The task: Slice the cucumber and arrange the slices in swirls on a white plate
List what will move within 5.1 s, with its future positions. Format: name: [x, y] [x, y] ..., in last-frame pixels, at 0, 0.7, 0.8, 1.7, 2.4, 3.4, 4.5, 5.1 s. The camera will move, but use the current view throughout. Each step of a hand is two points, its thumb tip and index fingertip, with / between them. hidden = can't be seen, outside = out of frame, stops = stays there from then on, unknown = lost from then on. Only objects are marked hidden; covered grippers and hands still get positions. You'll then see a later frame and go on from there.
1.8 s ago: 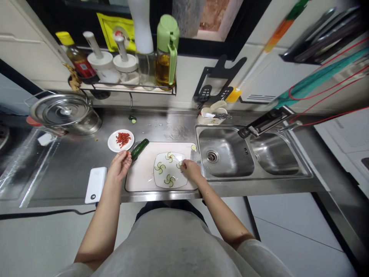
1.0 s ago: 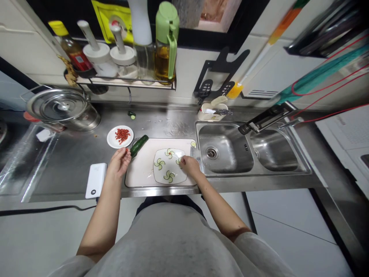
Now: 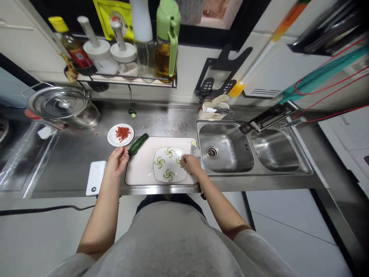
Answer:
pinch of small red garnish pieces: [125, 150] [124, 151] [125, 150] [136, 150] [153, 154] [157, 173] hidden hidden
left hand: [123, 147]/[122, 148] [124, 148]/[122, 149] [123, 148]/[122, 149] [135, 148]/[134, 147] [155, 153]/[153, 152] [158, 172]/[156, 172] [149, 170]/[147, 170] [148, 171]/[146, 171]
right hand: [183, 161]/[183, 162] [183, 160]/[182, 160] [183, 160]/[182, 160] [182, 149]/[180, 149] [157, 154]/[155, 155] [160, 172]/[160, 173] [171, 174]/[171, 176] [171, 174]/[171, 176]

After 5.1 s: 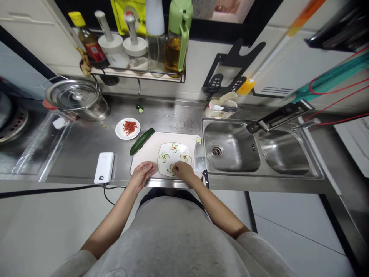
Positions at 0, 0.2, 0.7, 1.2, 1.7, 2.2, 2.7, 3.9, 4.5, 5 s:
left hand: [153, 163]/[151, 163] [153, 164]/[151, 163] [153, 164]/[151, 163] [160, 164]/[160, 162] [161, 162]/[161, 160] [160, 159]/[161, 157] [150, 153]/[149, 151] [147, 153]/[146, 152] stops
right hand: [175, 169]/[175, 171] [175, 168]/[175, 170] [179, 165]/[177, 165] [164, 166]/[163, 166] [163, 162]/[162, 164] [164, 159]/[164, 161] [171, 153]/[171, 156] [166, 156]/[167, 158] stops

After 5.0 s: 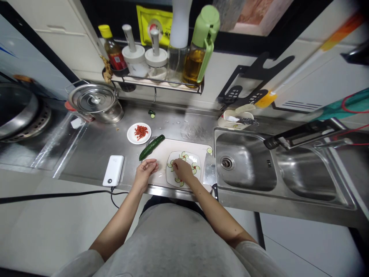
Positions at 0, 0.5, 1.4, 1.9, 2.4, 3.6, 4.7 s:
white plate with cucumber swirls: [183, 169] [183, 169] [183, 169] [186, 170] [186, 169] [189, 167] [196, 167]
left hand: [156, 163]/[155, 161] [153, 158]/[152, 156] [136, 138]/[136, 135] [148, 138]/[147, 134] [167, 170]/[167, 165] [166, 171]/[164, 159] [175, 171]/[172, 160]
right hand: [175, 165]/[173, 166] [183, 160]/[180, 159] [207, 173]/[205, 171] [202, 176]/[201, 173] [200, 177]/[199, 173] [205, 172]/[206, 168] [208, 166]/[205, 166]

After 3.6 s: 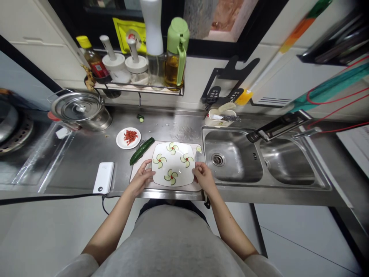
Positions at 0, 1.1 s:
left hand: [155, 172]/[154, 161] [164, 170]/[161, 160]

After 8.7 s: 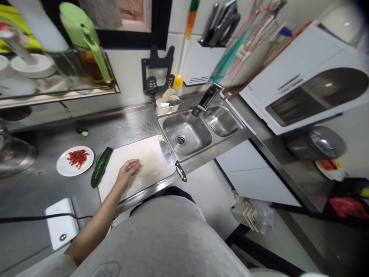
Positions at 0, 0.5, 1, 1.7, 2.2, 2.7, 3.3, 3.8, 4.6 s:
empty white square plate: hidden hidden [262, 166] [181, 131] [143, 125] [141, 127] [140, 128] stops
left hand: [139, 165]/[138, 161] [138, 164]/[137, 160] [141, 160]/[139, 158] [134, 160]/[134, 158] [130, 167]/[129, 166] [129, 166]/[128, 165] stops

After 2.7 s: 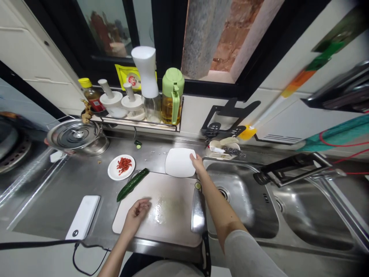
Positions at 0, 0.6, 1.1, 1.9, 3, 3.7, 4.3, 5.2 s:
green cucumber: [133, 184] [133, 184] [133, 184] [133, 184] [132, 183] [148, 193] [155, 208] [155, 208]
cleaver with black handle: [199, 218] [199, 218] [199, 218] [199, 218] [199, 218] [197, 226] [190, 218] [178, 208]
left hand: [149, 205]/[149, 200] [148, 204]/[149, 200] [146, 205]/[147, 201] [146, 205]/[147, 200] [140, 180]/[140, 171] [152, 198]/[155, 186] [161, 212]/[169, 202] [166, 211]/[171, 202]
right hand: [191, 153]/[191, 153] [187, 155]/[189, 156] [187, 157]/[193, 156] [188, 155]/[195, 155] [199, 232]/[205, 233] [204, 242]/[203, 239] [193, 231]/[193, 228] [182, 223]/[182, 219]

